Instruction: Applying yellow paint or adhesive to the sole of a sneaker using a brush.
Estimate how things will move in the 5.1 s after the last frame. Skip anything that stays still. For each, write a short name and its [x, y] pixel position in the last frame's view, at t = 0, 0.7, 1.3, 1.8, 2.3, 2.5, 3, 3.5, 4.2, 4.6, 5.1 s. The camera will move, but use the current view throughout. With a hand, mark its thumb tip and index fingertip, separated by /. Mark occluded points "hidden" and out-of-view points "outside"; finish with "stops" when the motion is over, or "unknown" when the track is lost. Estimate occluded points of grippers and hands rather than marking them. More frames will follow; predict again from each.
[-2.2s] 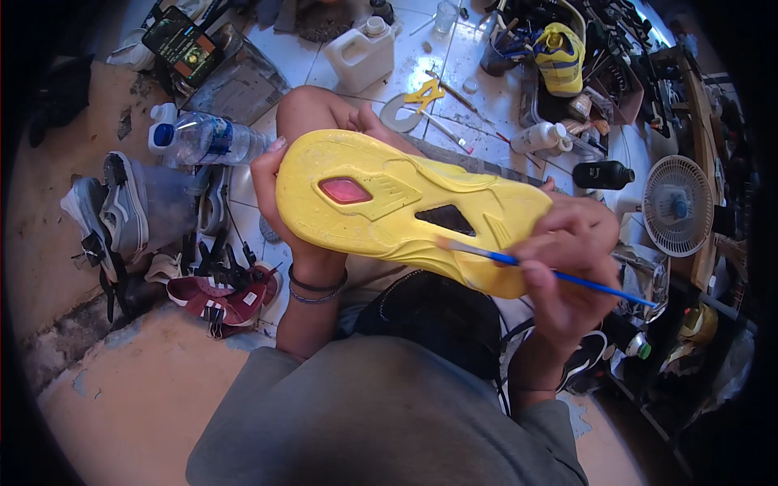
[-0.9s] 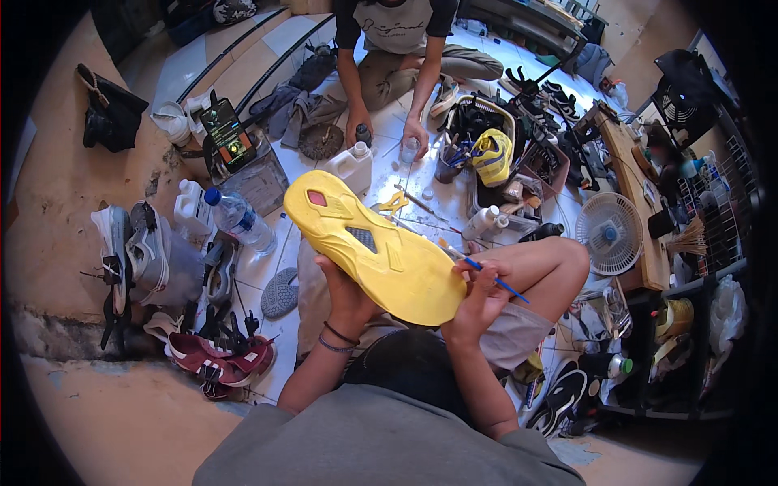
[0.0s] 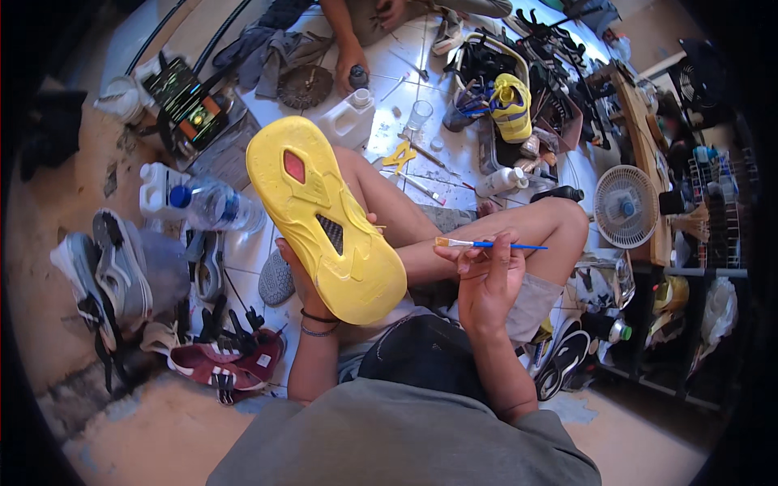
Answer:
yellow sneaker with red and black sole inserts: [326, 224] [336, 192] [333, 191] [341, 195] [380, 191] [377, 191] [410, 248] [431, 270] stops
blue-handled paintbrush: [490, 244] [435, 104] [426, 108] [430, 108] [438, 102] [458, 97] [528, 245] [533, 311] [538, 293] [533, 305] [539, 299]
left hand: [265, 244]/[339, 200] [331, 183]/[366, 174] [341, 179]/[373, 181] [340, 176]/[376, 180] [341, 182]/[359, 175] [372, 203]/[351, 175] [438, 253]/[416, 191] [450, 289]/[428, 226] [441, 288]/[412, 224] [444, 291]/[416, 226] [433, 296]/[407, 231]
right hand: [509, 237]/[491, 243] [428, 103]/[436, 107] [420, 110]/[427, 112] [428, 103]/[438, 110] [430, 99]/[442, 108] [453, 91]/[459, 103] [526, 268]/[522, 237] [511, 345]/[531, 303] [523, 345]/[526, 296] [523, 337]/[521, 299] [529, 339]/[528, 298]

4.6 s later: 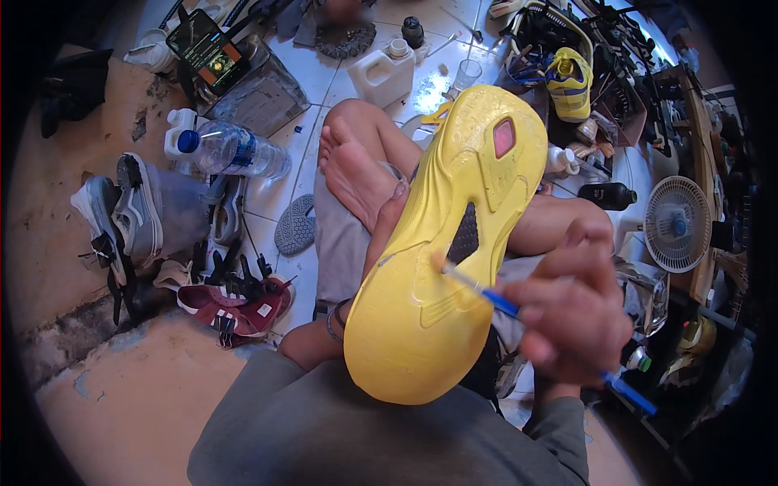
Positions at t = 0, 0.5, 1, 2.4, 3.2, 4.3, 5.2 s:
yellow sneaker with red and black sole inserts: [445, 243] [448, 242] [443, 238] [441, 236] [440, 233] [394, 198] [370, 128]
blue-handled paintbrush: [545, 326] [555, 320] [554, 343] [570, 305] [577, 286] [597, 144] [475, 64]
left hand: [459, 269]/[439, 189] [444, 273]/[428, 193] [448, 255]/[438, 181] [427, 223]/[445, 174] [420, 204]/[453, 171] [362, 175]/[417, 161] [373, 120]/[422, 119]
right hand: [515, 370]/[533, 311] [521, 376]/[543, 312] [517, 380]/[546, 316] [519, 350]/[541, 287] [528, 329]/[545, 280] [599, 128]/[590, 139] [468, 64]/[476, 69]

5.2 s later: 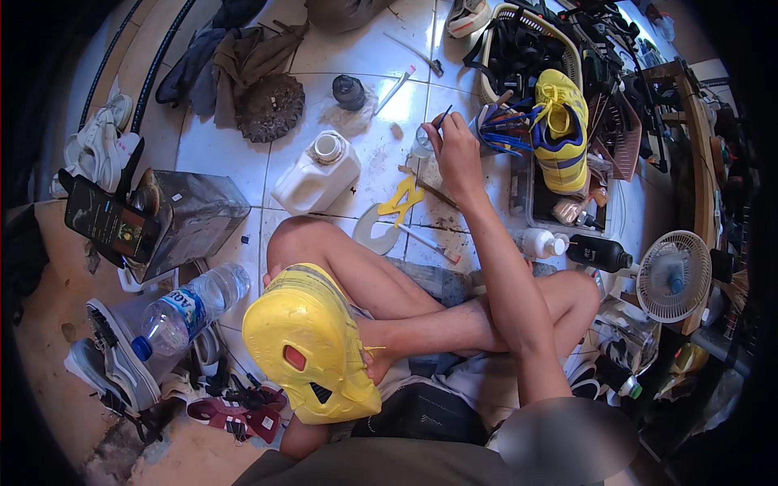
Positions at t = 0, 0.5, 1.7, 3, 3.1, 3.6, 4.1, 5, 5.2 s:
yellow sneaker with red and black sole inserts: [310, 344] [312, 344] [410, 409] [419, 415] [418, 415] [414, 449] [418, 443] [423, 432] [418, 432]
blue-handled paintbrush: [438, 123] [449, 118] outside outside outside outside outside outside outside
left hand: [310, 330]/[369, 300] [316, 312]/[372, 282] [346, 386]/[383, 350] [367, 389]/[398, 356] [368, 386]/[398, 353] [358, 438]/[391, 402] unknown
right hand: [428, 126]/[439, 128] [438, 116]/[456, 125] outside outside outside outside outside outside outside

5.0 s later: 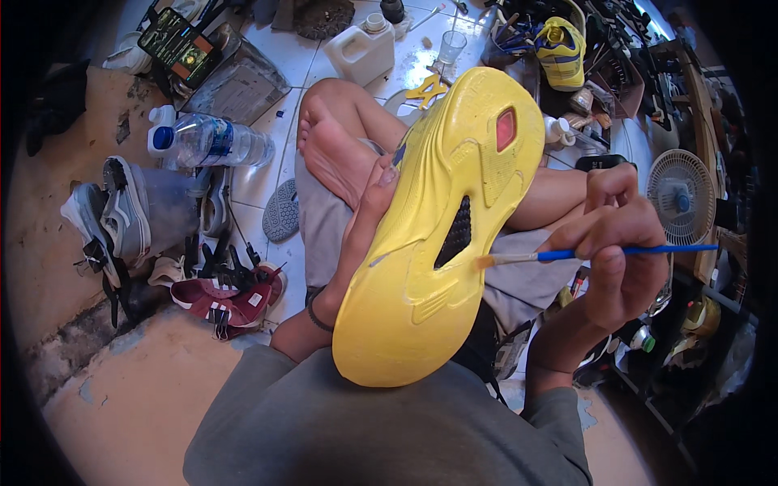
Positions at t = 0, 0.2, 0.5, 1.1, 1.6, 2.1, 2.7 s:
yellow sneaker with red and black sole inserts: [439, 226] [433, 226] [432, 226] [432, 223] [420, 221] stops
blue-handled paintbrush: [596, 252] [564, 250] [576, 240] [601, 241] [593, 268] [558, 271] [543, 258]
left hand: [401, 157]/[446, 139] [386, 164]/[433, 145] [394, 159]/[438, 141] [362, 179]/[409, 160] [377, 158]/[421, 142] [379, 162]/[425, 146] [445, 174]/[495, 204]
right hand: [595, 255]/[582, 242] [573, 254]/[565, 237] [583, 242]/[577, 233] [597, 234]/[589, 230] [576, 258]/[574, 245] [539, 270]/[548, 251] [497, 255]/[514, 244]

